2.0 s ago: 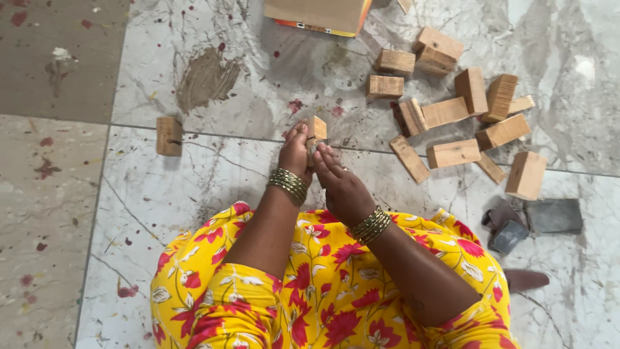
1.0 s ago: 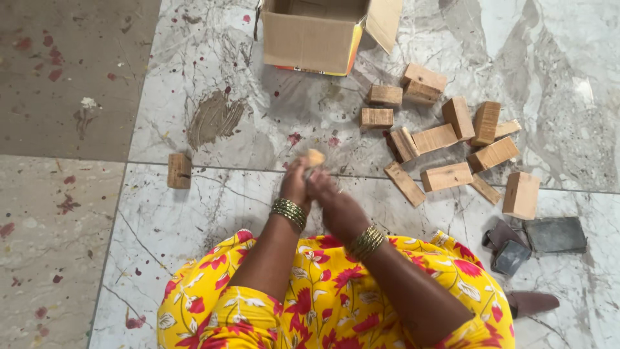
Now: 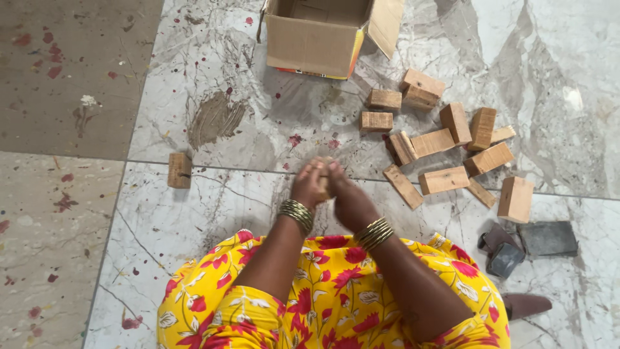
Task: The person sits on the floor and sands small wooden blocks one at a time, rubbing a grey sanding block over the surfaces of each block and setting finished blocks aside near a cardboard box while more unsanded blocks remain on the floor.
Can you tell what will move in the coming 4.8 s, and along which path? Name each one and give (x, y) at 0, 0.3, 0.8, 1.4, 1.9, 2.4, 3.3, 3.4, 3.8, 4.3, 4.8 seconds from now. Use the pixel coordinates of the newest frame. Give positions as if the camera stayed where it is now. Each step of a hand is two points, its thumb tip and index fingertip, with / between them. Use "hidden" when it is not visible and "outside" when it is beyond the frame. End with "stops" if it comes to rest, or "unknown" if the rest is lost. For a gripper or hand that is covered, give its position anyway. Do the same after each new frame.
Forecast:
small wooden block: (325, 176) (308, 165) (333, 177) (325, 169) (315, 166) (326, 179) (325, 174) (338, 189) (305, 167) (305, 166) (298, 167)
small grey sanding block: (308, 185) (308, 187) hidden hidden hidden (336, 179) (331, 176) (346, 170) (309, 182) (307, 184) (302, 188)
left hand: (313, 161)/(317, 156) (297, 147)/(306, 147) (325, 163)/(334, 162) (315, 163)/(325, 160) (308, 163)/(316, 161) (322, 159)/(330, 161) (322, 165)/(322, 164) (335, 170)/(336, 169) (293, 161)/(298, 159) (290, 156)/(300, 153) (285, 151)/(292, 146)
right hand: (342, 191)/(330, 162) (336, 207)/(312, 187) (348, 190)/(338, 156) (346, 199)/(331, 170) (334, 206)/(321, 176) (350, 188)/(340, 161) (347, 190)/(332, 164) (355, 184)/(343, 154) (330, 208)/(314, 180) (328, 211)/(314, 184) (326, 218)/(309, 191)

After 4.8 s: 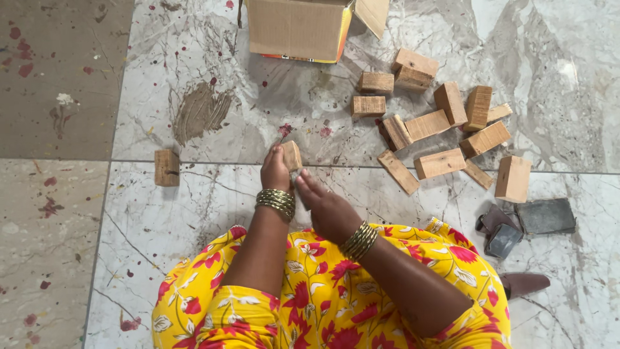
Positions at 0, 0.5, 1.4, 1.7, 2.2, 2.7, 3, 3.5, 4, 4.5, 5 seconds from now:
small wooden block: (291, 156) (290, 156) (328, 180) (290, 157) (296, 157) (295, 161) (319, 169) (321, 172) (309, 161) (300, 157) (323, 166)
small grey sanding block: (295, 177) (295, 177) (334, 162) (296, 178) (299, 174) (300, 179) (311, 177) (329, 174) hidden hidden hidden
left hand: (276, 140)/(283, 135) (277, 143)/(286, 140) (323, 158)/(323, 155) (278, 140)/(284, 135) (283, 144)/(294, 141) (285, 146)/(293, 144) (311, 154)/(313, 151) (322, 154)/(322, 154) (298, 146)/(304, 148) (297, 148)/(293, 141) (319, 156)/(320, 147)
right hand: (321, 207)/(303, 180) (318, 206)/(302, 175) (341, 173)/(333, 145) (322, 207)/(304, 178) (321, 199)/(305, 171) (324, 203)/(307, 173) (337, 187)/(328, 158) (341, 182)/(329, 151) (337, 184)/(328, 154) (325, 200)/(310, 163) (339, 164)/(327, 153)

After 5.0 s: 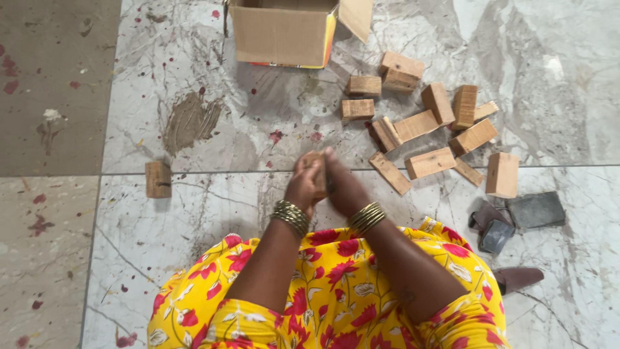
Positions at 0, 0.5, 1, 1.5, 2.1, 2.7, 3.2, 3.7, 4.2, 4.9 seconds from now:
small wooden block: (316, 170) (315, 175) (320, 179) (321, 180) (303, 168) (291, 165) (293, 164) (295, 164) (298, 164) (303, 169)
left hand: (311, 160)/(312, 152) (312, 164)/(306, 160) (321, 169)/(317, 164) (321, 171)/(318, 163) (310, 162)/(303, 151) (289, 162)/(286, 157) (293, 160)/(287, 156) (307, 160)/(303, 162) (320, 167)/(306, 153) (314, 165)/(305, 156)
right hand: (331, 167)/(319, 157) (333, 189)/(324, 159) (332, 191)/(332, 156) (330, 188)/(330, 153) (325, 201)/(318, 169) (317, 208)/(306, 171) (316, 205)/(306, 170) (319, 203)/(306, 168) (325, 203)/(315, 172) (328, 196)/(320, 164)

